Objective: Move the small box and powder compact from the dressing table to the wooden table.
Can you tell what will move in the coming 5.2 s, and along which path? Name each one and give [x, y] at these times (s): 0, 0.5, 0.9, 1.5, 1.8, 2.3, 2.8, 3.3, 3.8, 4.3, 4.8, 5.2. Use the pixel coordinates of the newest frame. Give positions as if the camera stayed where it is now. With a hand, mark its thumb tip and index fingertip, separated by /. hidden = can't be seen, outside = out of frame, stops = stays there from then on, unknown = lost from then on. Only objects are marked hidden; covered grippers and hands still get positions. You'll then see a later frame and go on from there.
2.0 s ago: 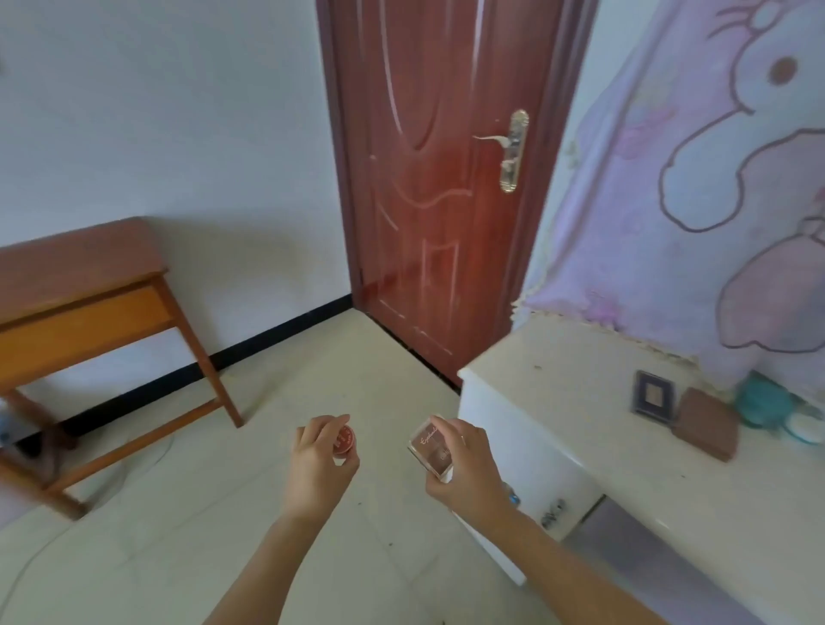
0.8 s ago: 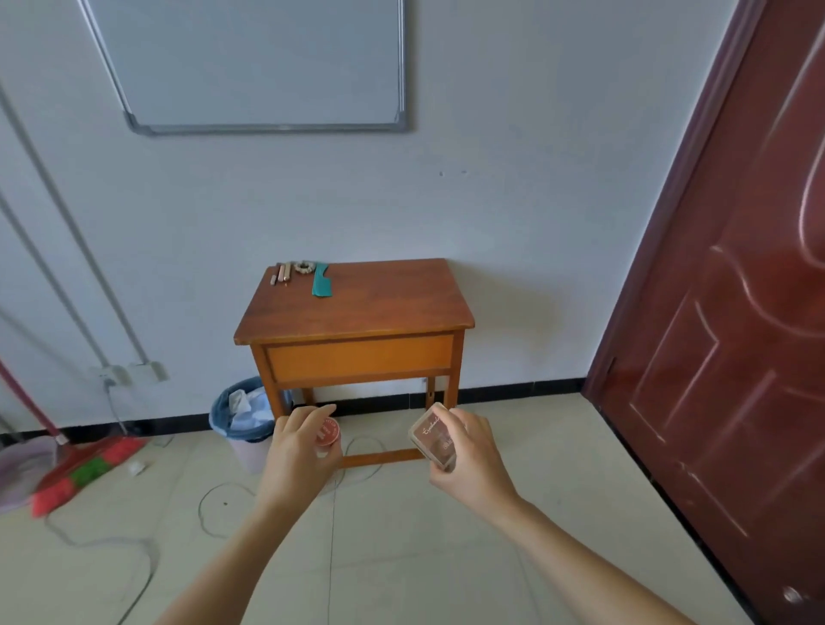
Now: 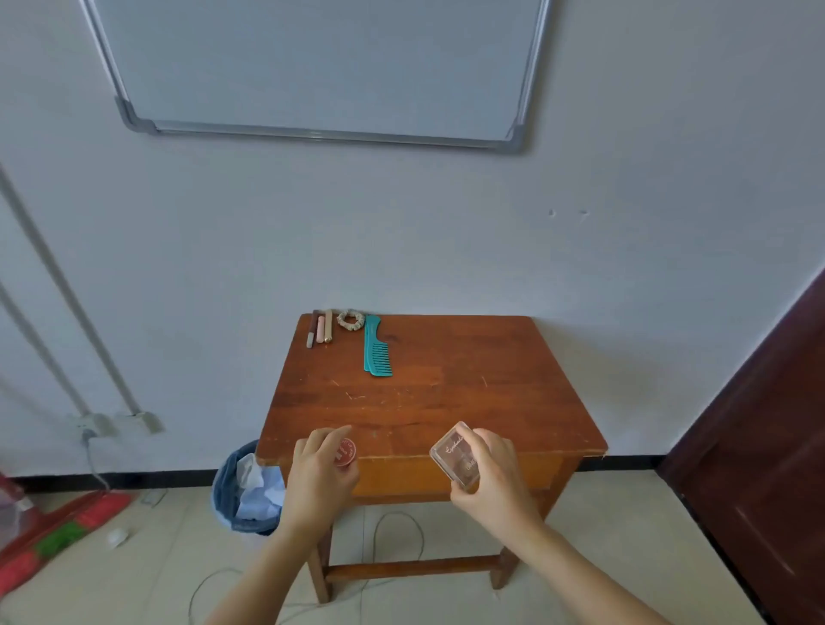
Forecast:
small round pink pot: [344, 452] [372, 391] [363, 362] [324, 354] [323, 354] [320, 349] [320, 349] [320, 349] hidden hidden hidden hidden
small square clear-lidded compact: [455, 457] [460, 395] [437, 358] [358, 340] [345, 340] [346, 333] [344, 334] [344, 334] hidden hidden hidden hidden
left hand: [350, 457]/[344, 421] [379, 392]/[374, 368] [370, 362]/[362, 344] [327, 355]/[324, 339] [320, 371]/[320, 351] [317, 360]/[314, 341] [351, 388]/[352, 362] [466, 374]/[475, 353] outside unknown
right hand: [443, 480]/[453, 418] [454, 410]/[462, 370] [433, 370]/[437, 340] [356, 351]/[354, 322] [346, 350]/[338, 331] [355, 344]/[348, 332] [394, 381]/[401, 363] [510, 431]/[534, 400] outside unknown

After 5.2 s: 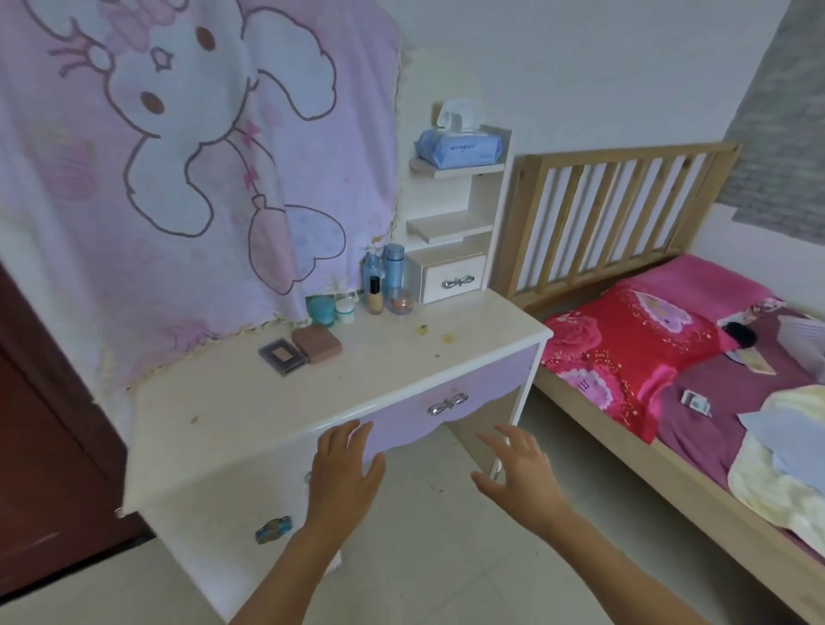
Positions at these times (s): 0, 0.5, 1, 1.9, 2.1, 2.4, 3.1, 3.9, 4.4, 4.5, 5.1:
dark rectangular makeup case with label: [282, 356] [282, 356] [282, 356] [282, 356] [285, 353] [283, 351] [255, 352] [129, 496] hidden hidden hidden
pinkish-brown rectangular box: [316, 341] [316, 341] [316, 341] [316, 335] [325, 336] [340, 322] [321, 328] [195, 412] outside outside hidden
left hand: [376, 446]/[365, 413] [319, 435]/[305, 416] [278, 354]/[267, 344] [257, 354]/[243, 346] [280, 343]/[264, 345] [309, 344]/[266, 335] [273, 355]/[228, 337] [165, 483]/[60, 499] unknown
right hand: [470, 466]/[474, 422] [421, 410]/[418, 384] [336, 353]/[337, 337] [310, 352]/[321, 331] [328, 351]/[331, 329] [342, 340]/[343, 314] [329, 343]/[318, 318] [227, 423]/[178, 400] outside outside unknown

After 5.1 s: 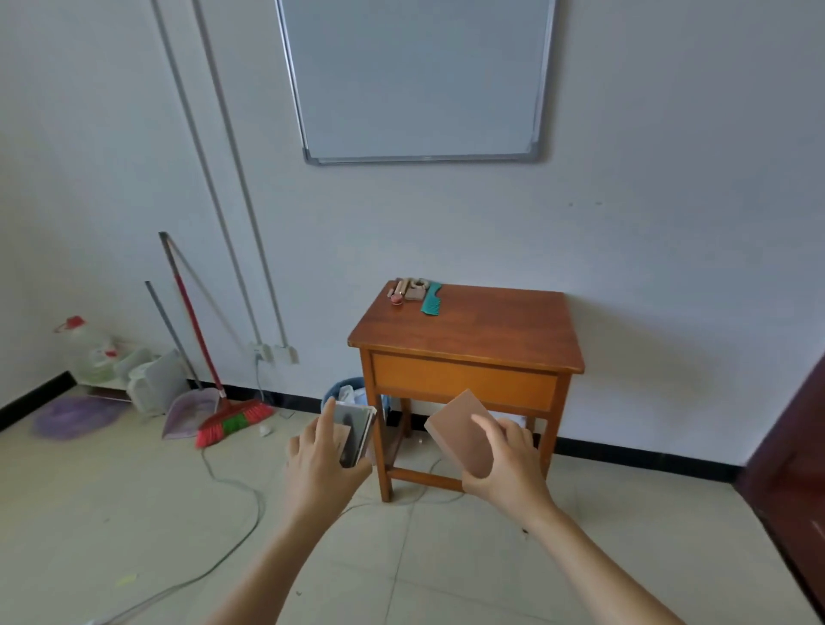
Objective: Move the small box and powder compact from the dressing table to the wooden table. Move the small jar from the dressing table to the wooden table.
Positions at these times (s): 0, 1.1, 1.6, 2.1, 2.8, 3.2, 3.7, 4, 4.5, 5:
dark rectangular makeup case with label: [351, 434] [349, 338] [421, 293] [448, 289] [444, 287] [444, 287] [444, 287] [444, 287] [444, 287] hidden
pinkish-brown rectangular box: [464, 434] [408, 347] [457, 304] [480, 297] [468, 287] [466, 289] [466, 289] [466, 289] [466, 289] hidden
left hand: [361, 453]/[325, 393] [358, 345]/[341, 322] [429, 299]/[414, 278] [456, 291]/[441, 279] [430, 289]/[422, 283] [411, 287]/[403, 280] [418, 284]/[416, 277] [420, 285]/[423, 277] [445, 317]/[461, 311] [449, 473]/[486, 468]
right hand: [456, 467]/[472, 408] [398, 360]/[414, 336] [448, 312]/[464, 295] [474, 303]/[486, 290] [456, 290]/[472, 285] [457, 286]/[468, 282] [462, 288]/[475, 287] [448, 303]/[465, 301] [446, 365]/[470, 358] [391, 571]/[421, 580]

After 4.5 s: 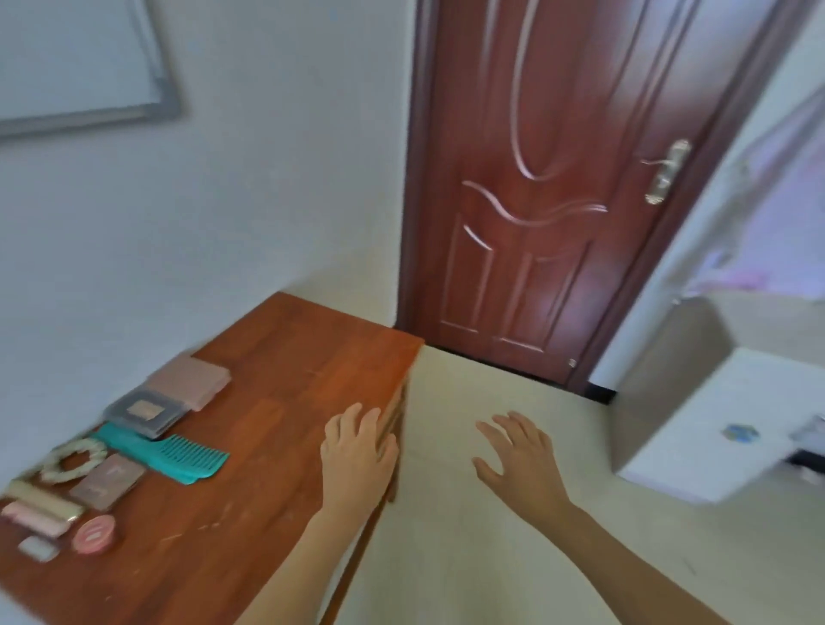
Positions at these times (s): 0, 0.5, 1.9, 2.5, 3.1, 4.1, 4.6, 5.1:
left hand: [387, 428]/[375, 400] [721, 512]/[696, 469] outside outside outside outside outside outside
right hand: [474, 467]/[478, 429] [815, 624]/outside outside outside outside outside outside outside

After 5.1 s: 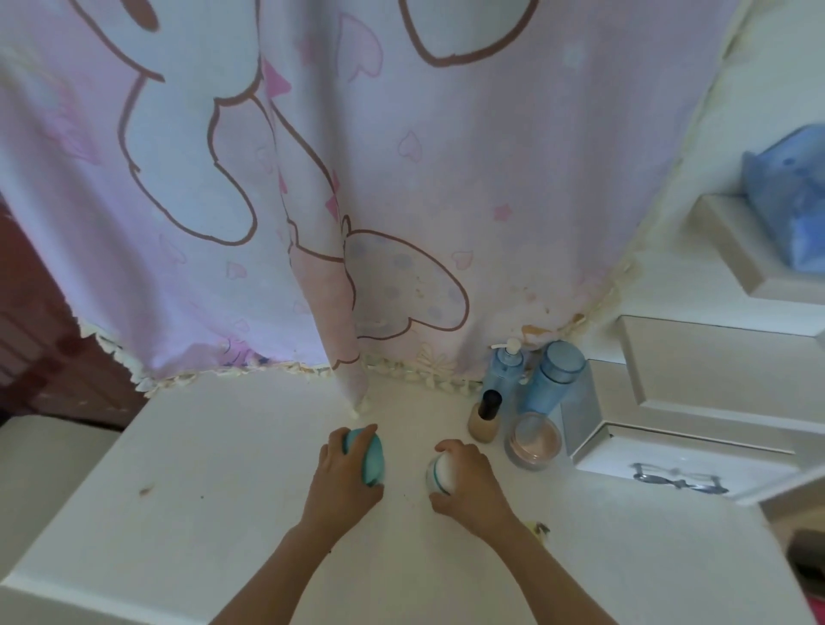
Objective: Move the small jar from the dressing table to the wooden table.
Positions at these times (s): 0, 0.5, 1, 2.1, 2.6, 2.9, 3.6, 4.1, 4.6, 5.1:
teal round jar: [366, 457] [245, 570] outside hidden hidden hidden hidden hidden hidden hidden
small white jar with blue band: [442, 474] [353, 543] outside hidden hidden hidden hidden outside outside outside
left hand: [381, 480]/[371, 419] [280, 580]/[226, 521] outside unknown
right hand: [429, 495]/[433, 445] [348, 567]/[333, 506] outside unknown

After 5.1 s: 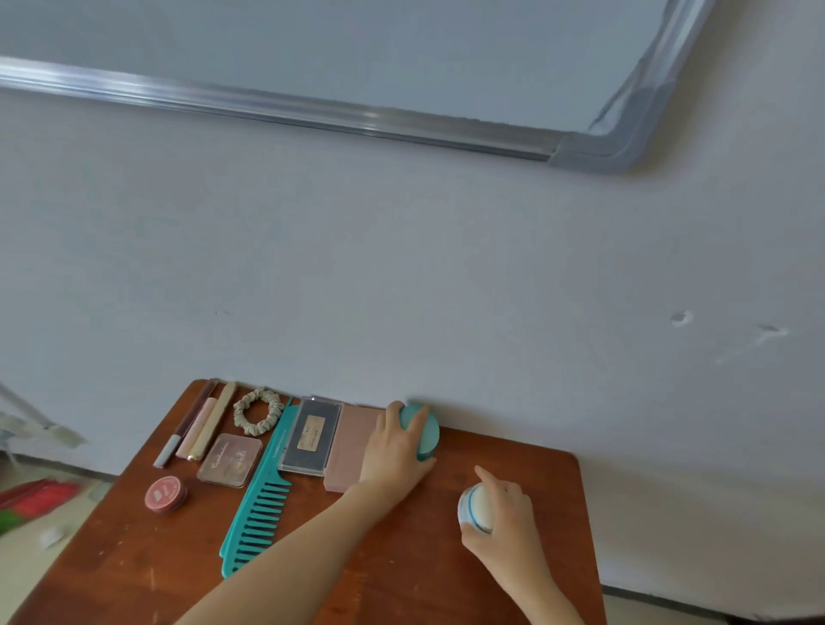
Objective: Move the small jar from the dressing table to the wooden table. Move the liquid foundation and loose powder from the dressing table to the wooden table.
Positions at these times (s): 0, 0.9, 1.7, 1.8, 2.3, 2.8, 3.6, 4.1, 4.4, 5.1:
small white jar with blue band: [477, 509] [449, 448] [449, 448] [449, 448] hidden hidden hidden hidden hidden hidden
left hand: [434, 452]/[424, 402] [356, 499]/[355, 460] outside outside unknown
right hand: [463, 517]/[473, 457] [452, 510]/[472, 450] outside outside unknown

